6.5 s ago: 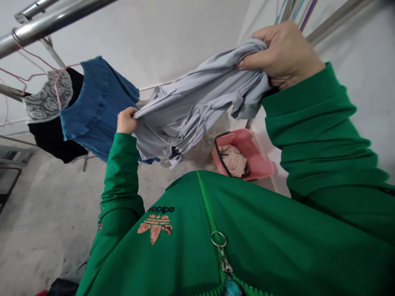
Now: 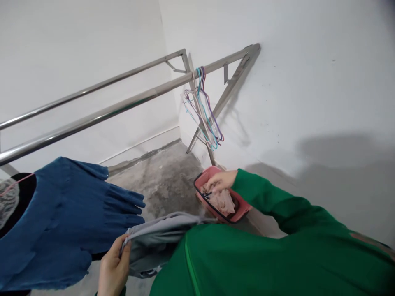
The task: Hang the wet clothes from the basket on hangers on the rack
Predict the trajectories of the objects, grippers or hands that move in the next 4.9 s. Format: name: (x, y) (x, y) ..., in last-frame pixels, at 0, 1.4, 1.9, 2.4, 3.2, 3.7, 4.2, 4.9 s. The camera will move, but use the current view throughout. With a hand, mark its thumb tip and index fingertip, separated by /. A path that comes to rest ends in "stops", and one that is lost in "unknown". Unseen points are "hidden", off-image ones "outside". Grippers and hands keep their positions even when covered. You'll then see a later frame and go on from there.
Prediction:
light grey shirt: (157, 240) (166, 241) (164, 234) (152, 215) (161, 221) (137, 222) (116, 226) (113, 258)
pink wire hanger: hidden (229, 84) (256, 168) (210, 205) (163, 187) (141, 168) (109, 173) (113, 181)
left hand: (132, 240)/(131, 235) (149, 231)/(150, 227) (148, 215)/(148, 213) (135, 193)/(138, 188) (141, 200)/(146, 190) (107, 196)/(111, 185) (67, 220)/(76, 202) (57, 230)/(68, 205)
right hand: (213, 188)/(211, 186) (232, 87)/(235, 87) (261, 165)/(264, 159) (219, 204)/(217, 205) (166, 185)/(165, 179) (168, 227)/(170, 220) (158, 221)/(164, 223) (162, 247)/(160, 245)

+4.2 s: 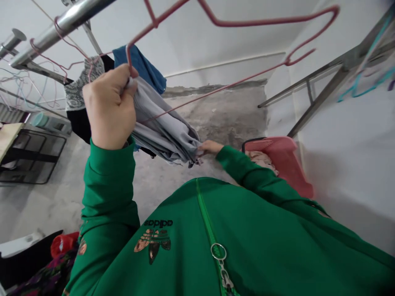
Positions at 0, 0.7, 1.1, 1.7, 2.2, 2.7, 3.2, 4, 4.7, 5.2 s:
light grey shirt: (164, 127) (156, 147) (150, 144) (185, 136) (200, 128) (205, 124) (199, 135) (219, 115) (218, 129) (200, 126)
pink wire hanger: (179, 49) (182, 62) (173, 68) (162, 113) (173, 104) (172, 94) (184, 102) (221, 59) (207, 92) (179, 88)
left hand: (131, 90)/(139, 76) (123, 88)/(133, 70) (108, 106)/(112, 85) (133, 127)/(139, 118) (144, 124)/(148, 116) (145, 118)/(152, 109) (142, 108)/(143, 102) (145, 114)/(143, 104) (177, 125)/(182, 123) (153, 120)/(159, 118)
right hand: (194, 146)/(198, 151) (187, 164)/(186, 163) (189, 161)/(184, 154) (231, 102)/(231, 104) (268, 106)/(259, 104) (241, 111)/(242, 104) (247, 102)/(247, 104) (297, 74)/(312, 77) (233, 38)/(229, 53) (256, 81)/(257, 84)

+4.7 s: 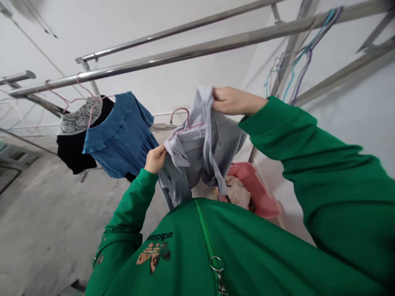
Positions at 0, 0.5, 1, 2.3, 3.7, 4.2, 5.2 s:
light grey shirt: (197, 152) (184, 150) (197, 160) (204, 184) (193, 151) (203, 163) (206, 160)
pink wire hanger: (188, 127) (169, 124) (193, 148) (217, 197) (190, 130) (190, 128) (192, 134)
left hand: (166, 150)/(170, 149) (147, 145)/(151, 144) (159, 163)/(167, 164) (182, 193)/(188, 193) (217, 169)/(212, 158) (190, 139)/(190, 138) (169, 138)/(171, 130)
right hand: (200, 102)/(199, 108) (216, 123)/(218, 125) (207, 148)/(211, 153) (186, 173)/(182, 167) (188, 126)/(190, 128) (186, 126)/(189, 125) (193, 132)/(193, 132)

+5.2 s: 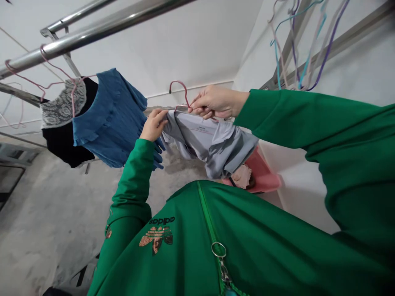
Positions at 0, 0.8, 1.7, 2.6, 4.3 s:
light grey shirt: (207, 141) (199, 142) (201, 139) (181, 136) (182, 132)
pink wire hanger: (190, 113) (199, 115) (199, 112) (176, 108) (159, 106)
left hand: (165, 121)/(167, 112) (158, 125)/(159, 123) (177, 117)/(177, 117) (159, 114)/(160, 119) (142, 115)/(143, 119)
right hand: (191, 111)/(191, 111) (195, 111)/(201, 110) (196, 107)/(199, 108) (217, 100)/(223, 98) unknown

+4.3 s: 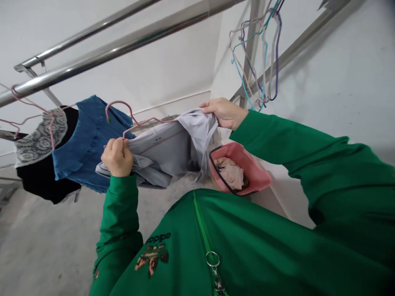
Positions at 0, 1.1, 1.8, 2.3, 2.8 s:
light grey shirt: (168, 150) (170, 157) (184, 143) (162, 145) (135, 153)
pink wire hanger: (142, 129) (148, 126) (163, 101) (121, 90) (87, 99)
left hand: (125, 140)/(127, 144) (127, 136)/(130, 136) (114, 137)/(109, 127) (122, 163)/(125, 161) (129, 174)/(133, 172)

